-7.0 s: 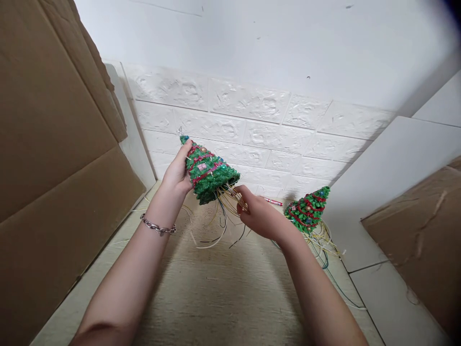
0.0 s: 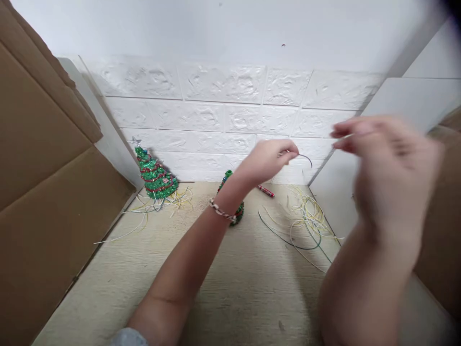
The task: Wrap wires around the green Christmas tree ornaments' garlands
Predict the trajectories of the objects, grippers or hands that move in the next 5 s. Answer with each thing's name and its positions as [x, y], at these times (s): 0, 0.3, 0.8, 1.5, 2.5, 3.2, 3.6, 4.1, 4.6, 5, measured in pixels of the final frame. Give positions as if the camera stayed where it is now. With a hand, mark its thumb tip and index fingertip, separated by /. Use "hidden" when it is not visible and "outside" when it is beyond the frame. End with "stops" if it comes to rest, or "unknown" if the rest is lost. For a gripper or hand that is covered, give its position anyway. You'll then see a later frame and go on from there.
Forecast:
silver star topper with blue wire: [297, 155] [234, 124] [150, 98] [217, 130] [231, 148] [218, 142] [226, 144] [228, 161] [200, 170] [210, 120]
left hand: [293, 154]/[297, 161] [226, 126]/[230, 126] [136, 104]/[141, 94] [201, 141]/[212, 135] [230, 163]/[232, 172] [226, 152]/[220, 171] [233, 163]/[233, 171] [232, 173]/[230, 179] [190, 155]/[215, 156] [213, 123]/[219, 132]
right hand: [325, 136]/[314, 129] [271, 156]/[266, 164] [252, 166]/[250, 173] [226, 165]/[235, 175] [233, 164]/[231, 167] [225, 170]/[228, 181] [230, 159]/[223, 172] [228, 157]/[227, 163] [226, 167]/[227, 173] [226, 167]/[223, 170]

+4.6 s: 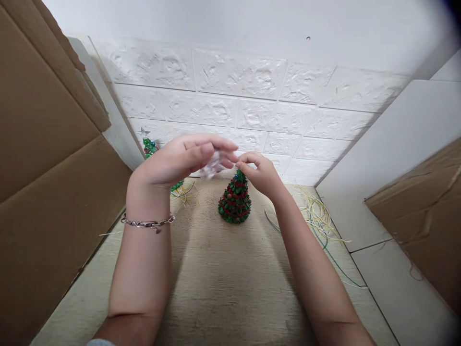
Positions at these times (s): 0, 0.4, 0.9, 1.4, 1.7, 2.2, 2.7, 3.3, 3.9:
silver star topper with blue wire: [215, 164] [229, 113] [221, 113] [230, 129] [249, 158] [241, 161] stops
left hand: [215, 148]/[234, 151] [238, 115]/[240, 125] [222, 102]/[234, 123] [243, 127]/[233, 149] [258, 162]/[236, 176] [246, 161]/[242, 169] [246, 161]/[244, 166] [245, 160]/[245, 164] [243, 162]/[240, 168]
right hand: [238, 163]/[238, 169] [239, 163]/[235, 166] [238, 162]/[240, 169] [246, 161]/[242, 149] [252, 151]/[245, 147] [245, 159]/[241, 162] [245, 164]/[246, 170] stops

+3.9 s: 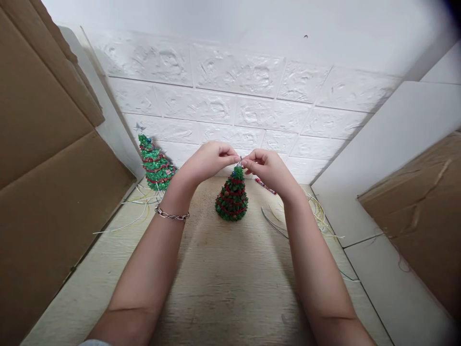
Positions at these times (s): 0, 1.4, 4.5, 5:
green and white wire pair: hidden [285, 208] hidden [263, 208]
tangle of yellow wires: [318, 213] [318, 213] [292, 221] [287, 226]
left hand: [240, 160]/[238, 165] [268, 149]/[272, 140] unknown
right hand: [241, 162]/[242, 168] [279, 180]/[283, 185] [295, 191]/[295, 196] [295, 166]/[287, 156]

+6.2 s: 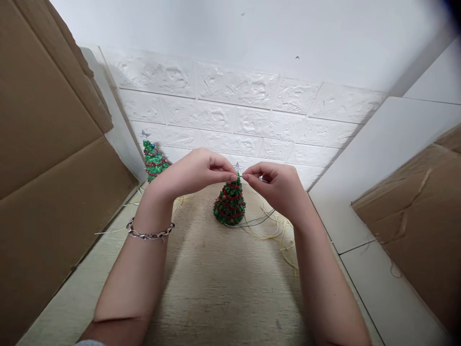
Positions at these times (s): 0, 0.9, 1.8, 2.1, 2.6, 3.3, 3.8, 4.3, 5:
green and white wire pair: [261, 218] [263, 214] [265, 211] [265, 211] [263, 212] [263, 219] [260, 219] [262, 217] [267, 207]
left hand: [237, 177]/[235, 182] [236, 179]/[232, 186] [242, 180]/[237, 187] [244, 177]/[237, 188] [232, 182]/[225, 182] [235, 186]/[227, 185] [236, 182]/[235, 173] [240, 183]/[242, 192] [242, 183]/[239, 186]
right hand: [245, 177]/[241, 182] [248, 180]/[246, 184] [243, 177]/[242, 182] [245, 177]/[245, 182] [242, 183]/[243, 187] [248, 183]/[239, 181] [241, 183]/[241, 151] [245, 185]/[241, 150] [256, 184]/[258, 192]

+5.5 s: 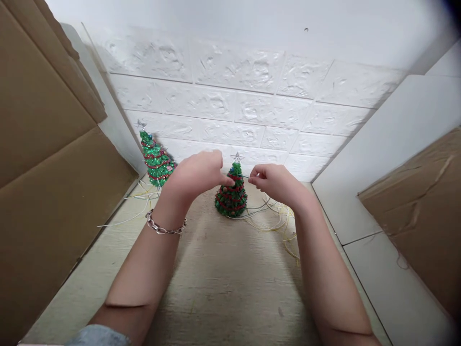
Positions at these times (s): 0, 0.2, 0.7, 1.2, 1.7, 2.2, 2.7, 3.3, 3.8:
dark green Christmas tree with red garland: [232, 193] [231, 193] [232, 193] [234, 174] [233, 180] [233, 164] [236, 172] [236, 175] [232, 172]
silver star topper with blue wire: [237, 158] [237, 157] [237, 157] [229, 132] [245, 132] [243, 103] [265, 116] [267, 118] [264, 116]
green and white wire pair: [264, 202] [263, 203] [260, 201] [261, 189] [252, 153] [260, 135] [261, 147] [263, 149] [266, 147]
left hand: [235, 182]/[223, 169] [232, 198]/[231, 180] [232, 200]/[236, 189] [237, 183]/[239, 173] [241, 187]/[239, 179] [243, 169]/[238, 165] [248, 176]/[243, 168] [248, 178]/[244, 168] [245, 176]/[241, 165]
right hand: [252, 179]/[251, 186] [249, 181]/[249, 188] [253, 168]/[247, 170] [257, 157]/[251, 159] [262, 151]/[251, 157] [266, 143]/[262, 135] [262, 149]/[264, 145] [261, 146]/[262, 152] [269, 150]/[270, 155]

